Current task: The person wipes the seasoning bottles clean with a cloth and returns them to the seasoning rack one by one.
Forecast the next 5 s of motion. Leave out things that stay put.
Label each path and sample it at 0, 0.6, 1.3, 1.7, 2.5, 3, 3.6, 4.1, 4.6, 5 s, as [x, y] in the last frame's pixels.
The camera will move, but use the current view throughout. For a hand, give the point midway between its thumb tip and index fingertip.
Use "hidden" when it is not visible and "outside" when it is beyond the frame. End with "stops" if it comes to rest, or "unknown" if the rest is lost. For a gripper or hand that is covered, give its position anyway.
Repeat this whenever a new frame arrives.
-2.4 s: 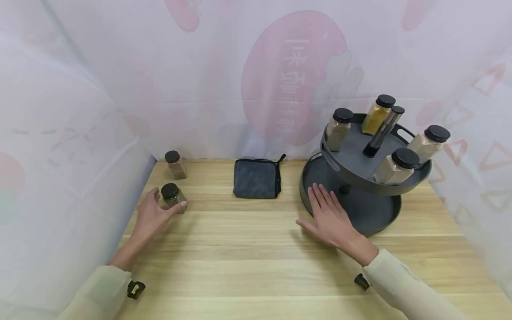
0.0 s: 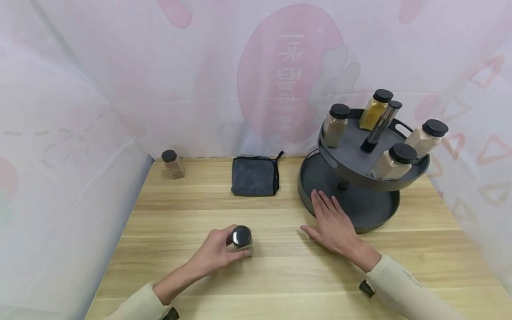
green herb jar with black lid: [242, 241] [251, 256] [252, 257] [252, 258] [252, 258] [252, 258] [250, 251] [247, 236] [242, 223] [243, 217]
dark gray cloth: [255, 177] [255, 177] [255, 177] [255, 177] [255, 177] [255, 177] [255, 175] [254, 174] [259, 183] [263, 194]
left hand: [244, 242] [253, 261] [253, 262] [253, 260] [253, 263] [253, 263] [250, 257] [247, 243] [238, 234] [236, 231]

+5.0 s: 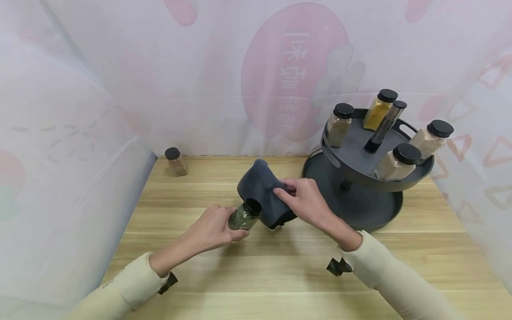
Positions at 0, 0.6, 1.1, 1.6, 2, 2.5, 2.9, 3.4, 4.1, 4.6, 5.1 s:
green herb jar with black lid: [245, 215] [251, 217] [256, 212] [256, 213] [257, 214] [256, 209] [260, 210] [261, 209] [263, 206] stops
dark gray cloth: [266, 193] [268, 203] [271, 208] [273, 201] [271, 202] [271, 198] [272, 200] [276, 202] [282, 195] stops
left hand: [238, 229] [235, 229] [238, 226] [240, 225] [240, 224] [240, 219] [242, 219] [243, 217] [248, 216] stops
right hand: [267, 186] [268, 202] [268, 207] [268, 206] [269, 202] [270, 200] [271, 199] [273, 198] [276, 195] stops

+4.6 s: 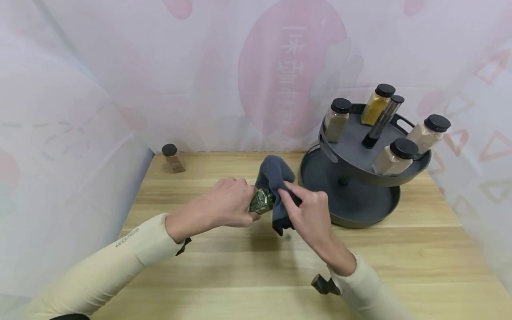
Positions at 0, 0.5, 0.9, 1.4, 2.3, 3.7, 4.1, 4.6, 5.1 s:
green herb jar with black lid: [262, 201] [263, 204] [262, 206] [262, 202] [259, 195] [257, 206] [258, 217] [256, 227] [254, 229]
dark gray cloth: [278, 191] [277, 192] [279, 195] [281, 195] [281, 194] [285, 197] [286, 199] [285, 202] [284, 206]
left hand: [245, 211] [246, 213] [247, 216] [248, 212] [245, 206] [252, 219] [253, 228] [254, 235] [253, 236]
right hand: [272, 189] [273, 189] [273, 195] [275, 196] [274, 193] [285, 183] [286, 186] [286, 190] [283, 193]

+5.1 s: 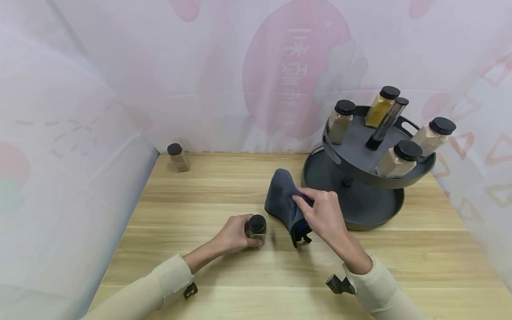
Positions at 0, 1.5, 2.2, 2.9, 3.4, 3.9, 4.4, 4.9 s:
green herb jar with black lid: [257, 229] [258, 211] [260, 205] [261, 202] [263, 204] [263, 203] stops
dark gray cloth: [286, 206] [279, 213] [276, 205] [277, 215] [278, 220] stops
left hand: [255, 236] [257, 217] [260, 213] [260, 210] [263, 211] [263, 209] stops
right hand: [286, 193] [277, 203] [272, 202] stops

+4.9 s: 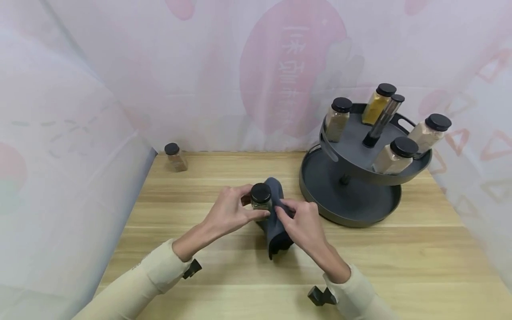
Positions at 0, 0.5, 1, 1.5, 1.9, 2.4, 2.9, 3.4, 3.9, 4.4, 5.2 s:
green herb jar with black lid: [260, 198] [260, 200] [260, 198] [257, 197] [254, 202] [255, 217] [255, 225] [255, 225] [253, 225] [256, 224] [262, 223]
dark gray cloth: [276, 219] [276, 216] [276, 201] [272, 222] [277, 217] [291, 205] [294, 206] [294, 207] [292, 209] [290, 211] [287, 214]
left hand: [261, 205] [260, 206] [260, 205] [258, 203] [256, 209] [255, 223] [254, 230] [254, 229] [251, 224] [253, 227] [261, 227]
right hand: [270, 202] [269, 203] [271, 199] [265, 208] [277, 202] [293, 193] [296, 194] [296, 195] [294, 197] [291, 199] [288, 204]

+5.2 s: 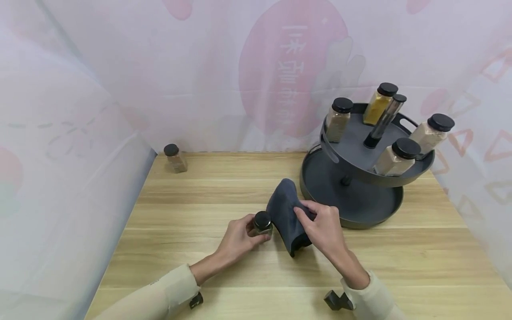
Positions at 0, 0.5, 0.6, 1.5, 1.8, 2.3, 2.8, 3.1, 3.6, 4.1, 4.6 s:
green herb jar with black lid: [262, 225] [264, 220] [265, 219] [264, 211] stops
dark gray cloth: [287, 216] [280, 211] [280, 210] [279, 211] [279, 208] [280, 224] [279, 200] [280, 224] [279, 199] [278, 224] [277, 203]
left hand: [261, 229] [263, 223] [263, 223] [264, 215] stops
right hand: [288, 205] [280, 206] [278, 206] [276, 207] [276, 205] [274, 212] [279, 203] [274, 214] [279, 202] [273, 212] [276, 205]

